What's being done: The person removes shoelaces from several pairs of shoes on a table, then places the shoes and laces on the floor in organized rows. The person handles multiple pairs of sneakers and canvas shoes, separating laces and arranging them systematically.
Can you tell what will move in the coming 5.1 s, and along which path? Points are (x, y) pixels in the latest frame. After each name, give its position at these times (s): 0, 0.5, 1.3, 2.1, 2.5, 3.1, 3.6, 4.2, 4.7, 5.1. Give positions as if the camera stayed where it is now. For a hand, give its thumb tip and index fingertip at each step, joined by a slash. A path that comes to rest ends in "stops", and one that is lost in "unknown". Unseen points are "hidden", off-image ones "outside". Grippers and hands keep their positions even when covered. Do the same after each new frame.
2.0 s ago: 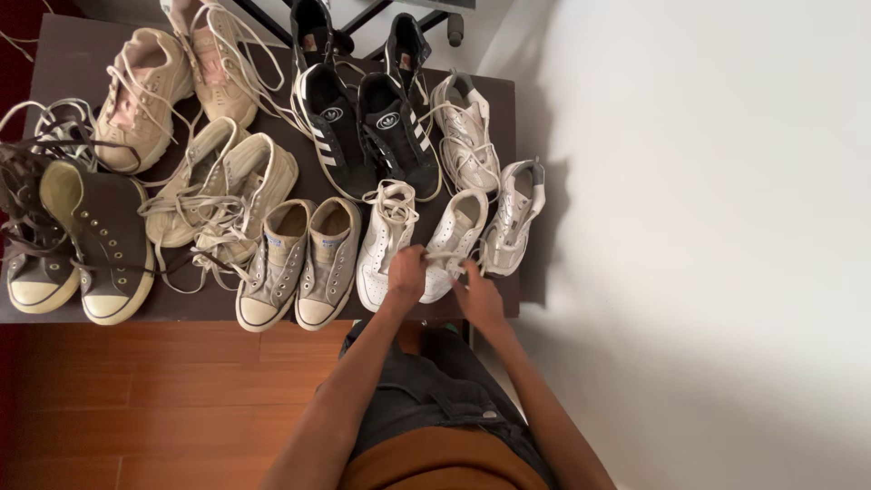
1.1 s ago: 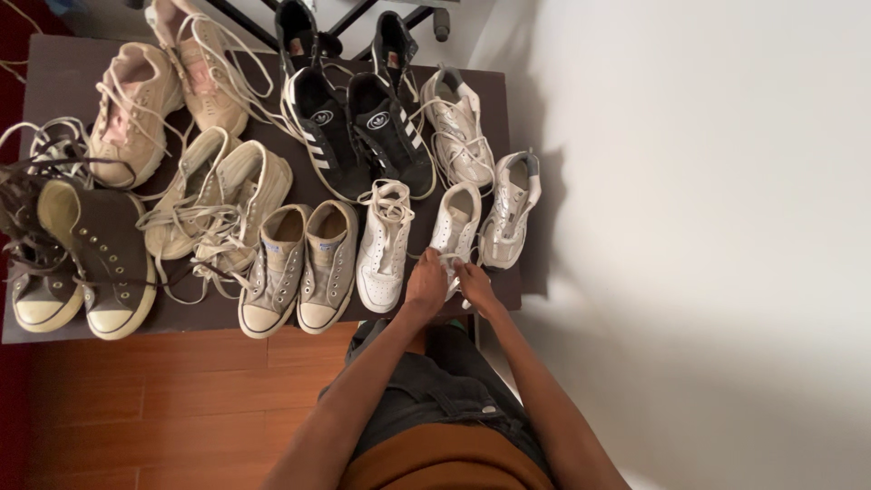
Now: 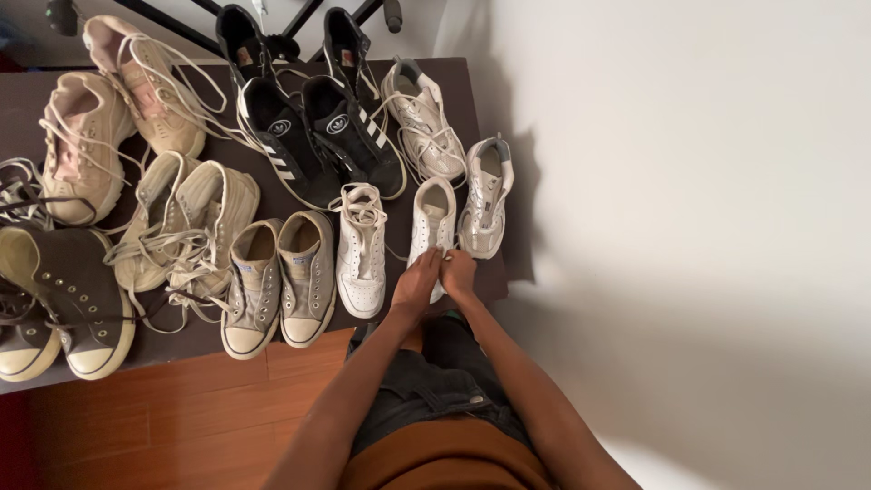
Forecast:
white leather sneaker: (431, 229) (427, 232) (422, 181) stops
off-white shoelace: (446, 256) (463, 270) (466, 205) (428, 147) stops
beige and pink sneaker: (82, 147) (82, 147) (82, 147) (82, 147) (82, 147) (82, 147) (4, 10) (77, 26) (40, 6) outside
pale pink shoelace: (72, 142) (72, 142) (72, 142) (72, 142) (72, 142) (72, 142) outside outside (206, 96) (179, 95)
left hand: (426, 281)/(439, 248) (433, 274)/(430, 266) (452, 229)/(457, 199) (329, 286)/(333, 264) (239, 299)/(249, 282) (28, 148)/(34, 134) (113, 85)/(63, 49) (159, 102)/(84, 49) (125, 73)/(69, 48) (106, 49)/(46, 13)
right hand: (441, 258)/(443, 263) (464, 259)/(469, 270) (471, 205)/(473, 196) (430, 273)/(432, 267) (355, 263)/(359, 264) (155, 148)/(176, 150) (78, 58)/(61, 22) (115, 25)/(124, 33) (258, 84)/(276, 95) (30, 17)/(92, 6)

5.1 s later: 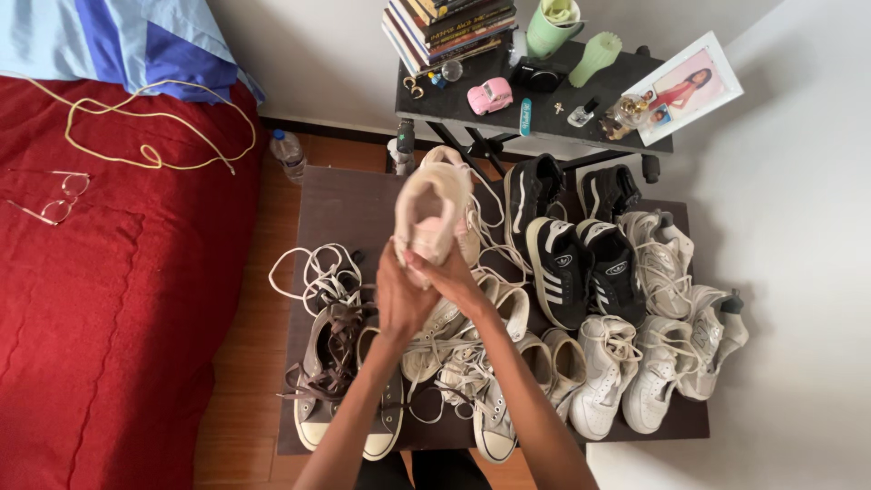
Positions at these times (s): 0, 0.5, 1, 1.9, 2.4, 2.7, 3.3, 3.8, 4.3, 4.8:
beige and pink sneaker: (429, 222) (546, 245) (558, 288) (561, 271) (531, 286) (530, 335) outside outside outside outside
beige and pink sneaker: (461, 204) (461, 204) (446, 206) (425, 197) (372, 296) (429, 363) outside hidden hidden hidden
white shoelace: (489, 218) (489, 218) (476, 207) (458, 239) (458, 239) (458, 239) (458, 239) hidden hidden hidden
left hand: (444, 274)/(390, 236) (435, 254)/(434, 246) (454, 221)/(421, 228) (384, 221)/(372, 178) (377, 295)/(352, 269) (420, 342)/(414, 318) outside/(541, 472) outside outside outside
right hand: (409, 260)/(423, 228) (544, 244)/(555, 239) (562, 290)/(568, 288) (555, 274)/(565, 259) (548, 292)/(528, 279) (558, 343)/(538, 331) outside outside outside outside

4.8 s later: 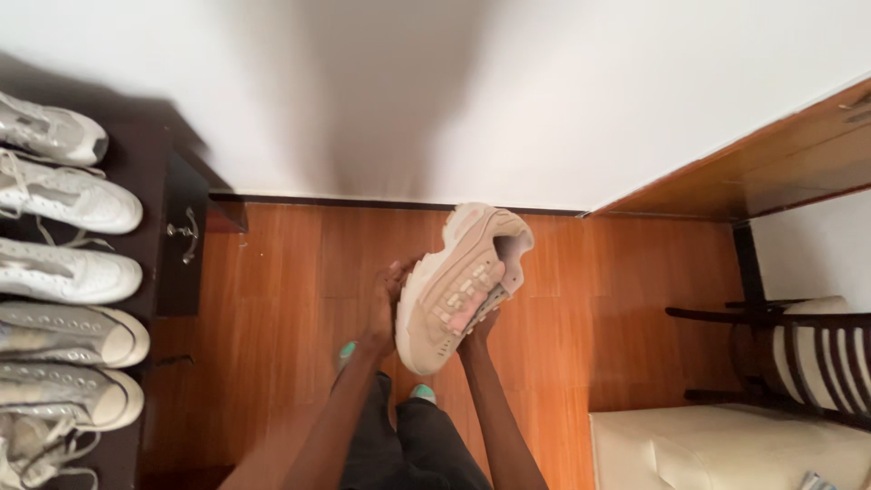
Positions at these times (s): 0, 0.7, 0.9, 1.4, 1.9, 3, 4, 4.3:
beige and pink sneaker: (460, 287) (404, 227) (398, 234) (404, 238) (399, 238) (368, 230) stops
beige and pink sneaker: hidden (461, 249) (454, 250) (434, 243) (429, 241) (398, 207) stops
left hand: (393, 267)/(425, 257) (400, 254)/(390, 245) (395, 251)/(382, 251) (403, 252)/(387, 254) (398, 249)/(387, 251) (410, 275)/(404, 259) outside outside
right hand: (474, 282)/(468, 276) (473, 247)/(479, 256) (465, 248)/(472, 253) (440, 242)/(449, 244) (439, 236)/(440, 240) (415, 267)/(419, 262) (9, 412)/(21, 410) outside

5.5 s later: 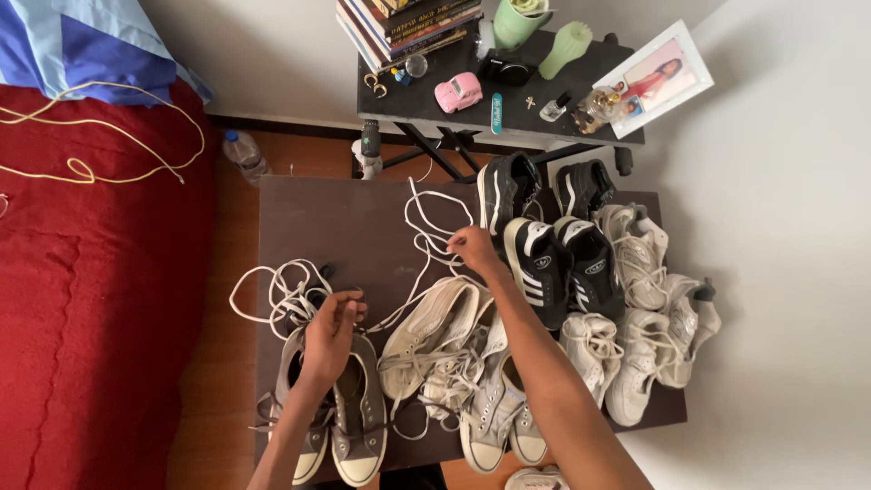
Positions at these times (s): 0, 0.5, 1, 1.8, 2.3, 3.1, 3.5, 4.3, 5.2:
pale pink shoelace: (429, 259) (421, 270) (437, 286) (417, 292) (451, 274) (347, 275) (259, 300) outside (15, 409)
pale pink shoelace: (276, 294) (276, 294) (276, 294) (276, 294) (276, 294) (276, 294) (276, 294) (275, 246) (324, 193)
left hand: (353, 305)/(359, 297) (388, 295)/(377, 269) (408, 319)/(395, 305) (384, 309)/(387, 316) (297, 301)/(315, 317) outside/(33, 360) (188, 289)/(222, 281) outside/(8, 447) (26, 330)/(52, 336)
right hand: (447, 248)/(450, 242) (426, 270)/(424, 264) (471, 274)/(471, 270) (446, 279)/(443, 283) (611, 227)/(604, 219) (786, 176)/(761, 196) (338, 279)/(338, 294) (264, 266)/(253, 217) (427, 62)/(414, 88)

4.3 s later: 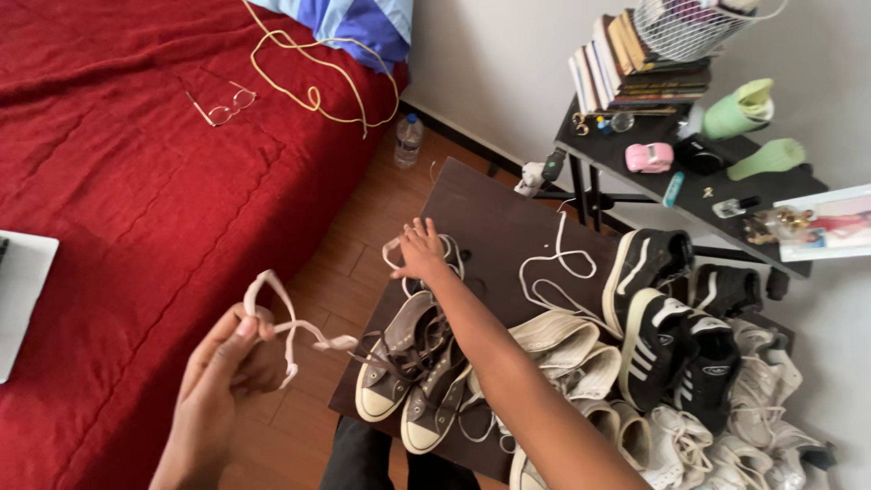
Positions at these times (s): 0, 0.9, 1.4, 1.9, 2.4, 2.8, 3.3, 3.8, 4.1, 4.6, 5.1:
pale pink shoelace: (283, 324) (370, 307) (617, 216) outside outside outside outside outside outside outside outside
pale pink shoelace: (412, 259) (572, 233) (778, 433) outside outside outside outside outside outside outside outside
left hand: (245, 323)/(268, 338) (364, 251)/(374, 264) (786, 300)/(802, 305) outside outside outside outside outside outside outside outside
right hand: (390, 272)/(399, 227) (726, 174)/(701, 188) unknown

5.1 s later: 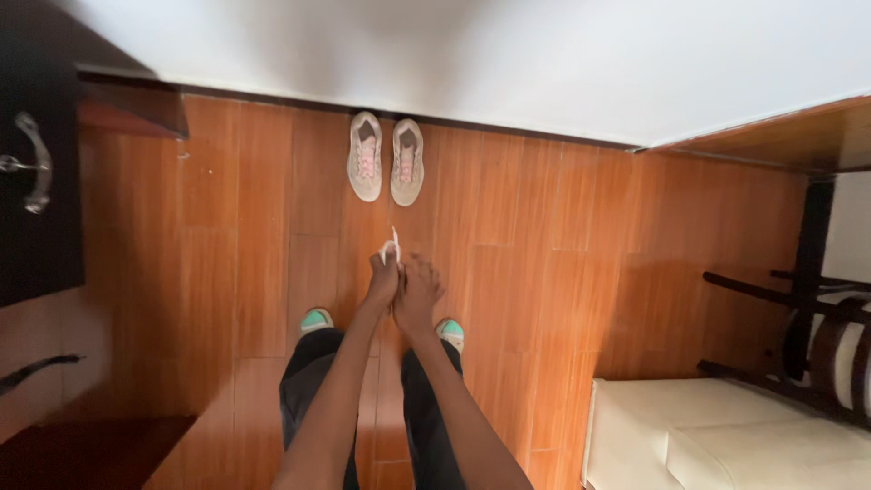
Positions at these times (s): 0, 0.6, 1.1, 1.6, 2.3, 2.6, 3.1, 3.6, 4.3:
pale pink shoelace: (392, 250) (412, 260) (385, 230) (384, 227) (358, 217) (358, 217) (358, 217) hidden hidden
pale pink shoelace: (392, 253) (414, 265) (388, 232) (385, 230) (360, 218) (360, 218) (360, 218) hidden hidden
left hand: (391, 246)/(392, 251) (415, 275)/(405, 250) (376, 230)/(372, 227) (371, 231)/(365, 219) (333, 287)/(335, 292) (266, 371)/(272, 358) outside/(142, 485) outside outside
right hand: (400, 266)/(404, 260) (406, 256)/(403, 256) (395, 229)/(395, 225) (394, 232)/(400, 222) (391, 282)/(383, 286) (324, 329)/(315, 331) (91, 402)/(97, 398) outside outside

